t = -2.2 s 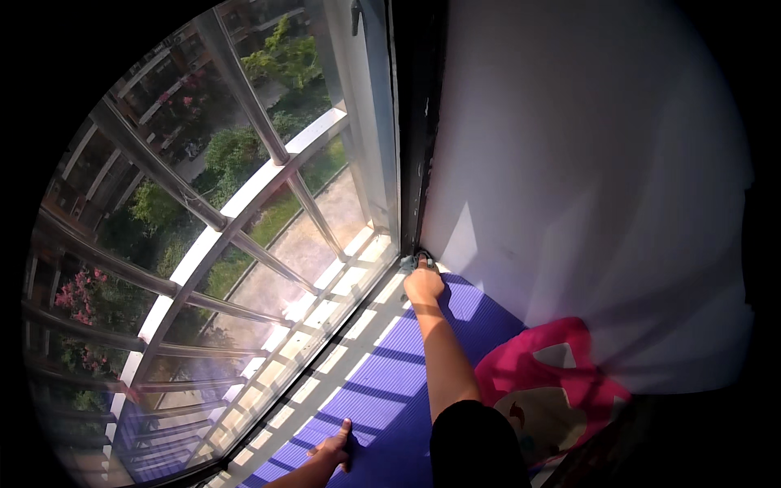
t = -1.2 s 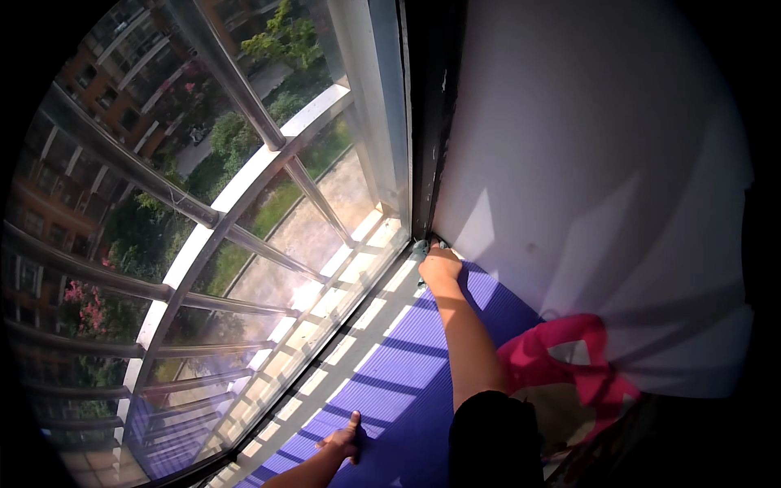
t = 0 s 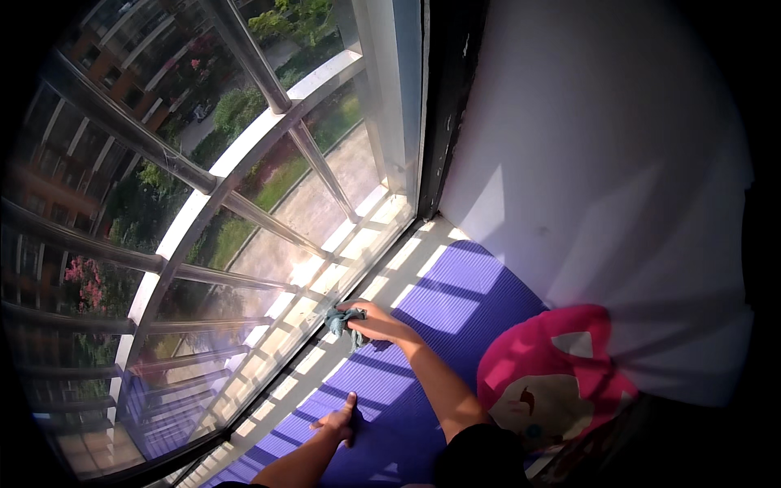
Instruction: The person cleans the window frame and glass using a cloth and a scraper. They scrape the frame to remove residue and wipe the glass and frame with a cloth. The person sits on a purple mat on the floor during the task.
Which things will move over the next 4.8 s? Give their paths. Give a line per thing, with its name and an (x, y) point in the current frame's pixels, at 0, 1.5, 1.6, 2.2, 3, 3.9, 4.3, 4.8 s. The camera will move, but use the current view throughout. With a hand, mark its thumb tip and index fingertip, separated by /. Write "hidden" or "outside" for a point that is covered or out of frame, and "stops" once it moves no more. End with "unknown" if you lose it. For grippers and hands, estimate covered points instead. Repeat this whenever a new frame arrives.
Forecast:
gray-green cloth: (343, 322) (313, 345) (322, 335) (276, 387) (316, 350) (316, 343) (322, 334) (344, 313)
small scraper with red loop handle: hidden hidden hidden (315, 395) hidden (356, 344) (363, 340) (390, 324)
left hand: (358, 391)/(321, 418) (356, 387)/(321, 421) (356, 387)/(318, 422) (357, 459)/(354, 437) outside/(302, 477) outside/(296, 479) stops
right hand: (352, 320)/(343, 308) (325, 345)/(321, 332) (329, 339)/(327, 327) (278, 390)/(278, 384) (324, 356)/(313, 347) (319, 352)/(312, 344) (324, 347)/(322, 340) (344, 324)/(340, 316)

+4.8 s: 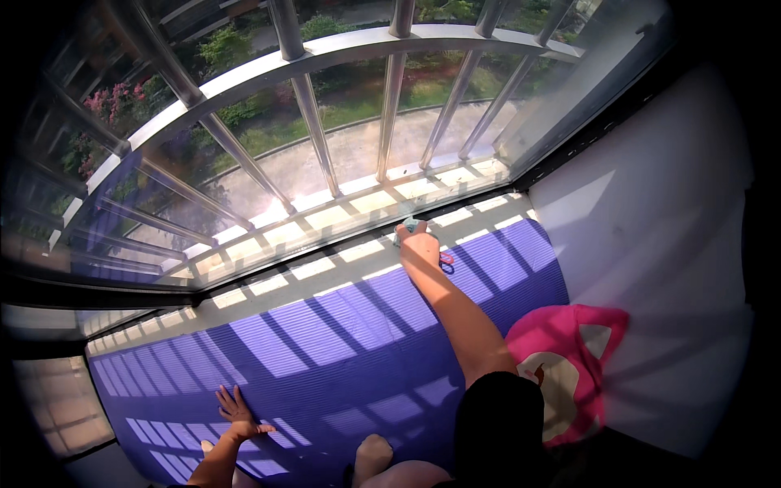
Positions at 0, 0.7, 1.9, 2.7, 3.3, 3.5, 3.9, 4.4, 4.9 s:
gray-green cloth: (409, 228) (350, 249) (200, 345) (183, 372) (173, 388) (173, 387) (170, 391) (77, 336) (89, 328)
small scraper with red loop handle: (445, 259) (379, 284) (221, 380) (225, 405) hidden hidden hidden hidden (64, 316)
left hand: (275, 431)/(232, 388) (279, 431)/(235, 388) (182, 398)/(175, 383) (156, 376)/(157, 371) (146, 360)/(176, 353) (153, 358)/(176, 348) (159, 376)/(159, 365) (59, 314)/(67, 303) (74, 311)/(85, 289)
right hand: (404, 238)/(401, 230) (343, 262)/(341, 249) (198, 335)/(195, 337) (193, 363)/(196, 372) (173, 392)/(172, 359) (174, 394)/(163, 354) (160, 385)/(160, 343) (57, 311)/(60, 280) (47, 298)/(56, 270)

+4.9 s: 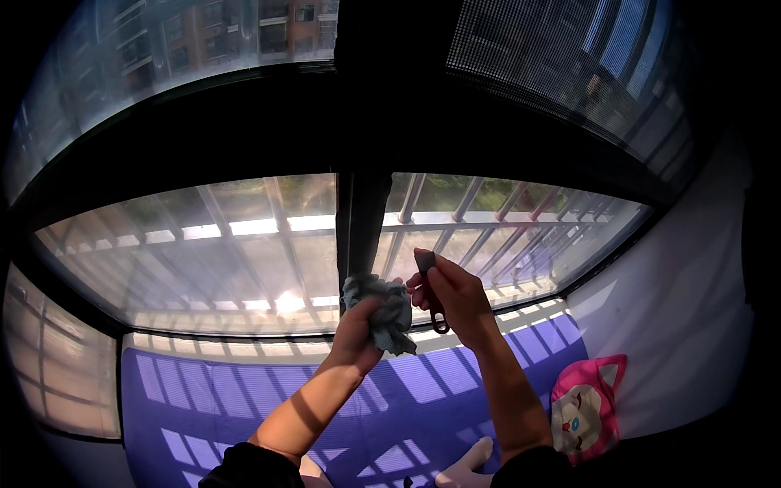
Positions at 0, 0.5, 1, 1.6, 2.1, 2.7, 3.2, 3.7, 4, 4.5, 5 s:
gray-green cloth: (383, 314) (387, 317) (376, 313) (369, 310) (366, 309) (388, 291) (382, 270) (387, 268) (397, 265) (396, 263) (383, 269)
small scraper with red loop handle: (432, 289) (409, 262) (406, 255) (380, 250) hidden hidden (387, 273) (377, 270) (381, 257) stops
left hand: (379, 295)/(392, 283) (371, 283)/(389, 282) (354, 289)/(378, 283) (345, 279)/(366, 269) (342, 276)/(361, 271) (368, 269)/(398, 267) (344, 291)/(362, 272) (364, 288)/(370, 271) (385, 276)/(378, 260) (402, 287)/(379, 266) (381, 289)/(356, 257)
right hand: (428, 270)/(415, 255) (408, 260)/(401, 266) (408, 257)/(399, 258) (392, 260)/(385, 254) (377, 263)/(373, 261) (413, 266)/(395, 242) (385, 282)/(375, 270) (375, 278)/(367, 267) stops

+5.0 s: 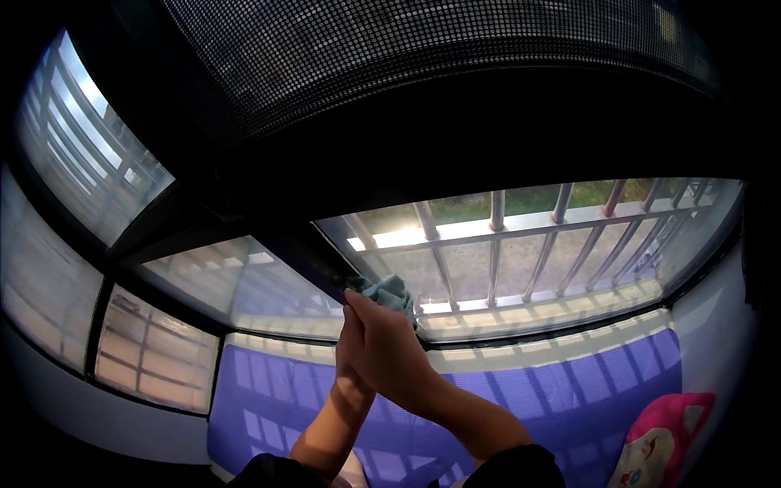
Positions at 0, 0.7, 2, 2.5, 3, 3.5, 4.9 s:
gray-green cloth: (390, 295) (395, 294) (400, 295) (399, 296) (396, 297) (401, 297) (401, 319)
small scraper with red loop handle: (355, 285) hidden hidden hidden hidden hidden (401, 311)
left hand: (387, 316)/(361, 284) (376, 316)/(367, 295) (370, 309)/(382, 301) (366, 307)/(384, 301) (364, 305)/(382, 299) (367, 301)/(387, 298) (373, 292)/(395, 285)
right hand: (347, 312)/(349, 298) (345, 303)/(345, 283) (346, 296)/(346, 286) (340, 296)/(342, 281) (333, 299)/(334, 282) (332, 294)/(334, 277) (386, 315)/(388, 290)

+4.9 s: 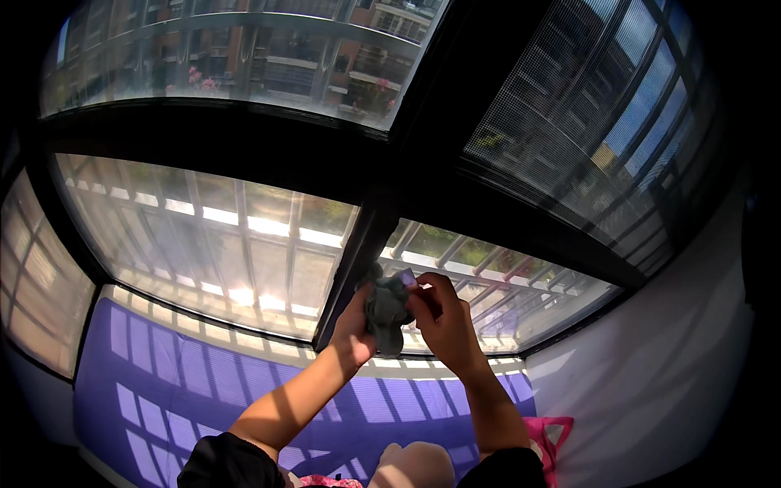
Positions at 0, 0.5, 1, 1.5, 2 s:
gray-green cloth: (387, 310) (313, 276) (383, 257) (332, 330) (344, 310)
small scraper with red loop handle: (427, 299) (428, 285) (415, 335) (400, 345) (388, 265)
left hand: (367, 283)/(388, 283) (287, 249)/(307, 239) (388, 270)/(385, 240) (335, 339)/(338, 330) (351, 317)/(349, 307)
right hand: (413, 300)/(420, 283) (424, 294)/(422, 277) (414, 346)/(410, 332) (400, 348)/(396, 341) (383, 266)/(375, 279)

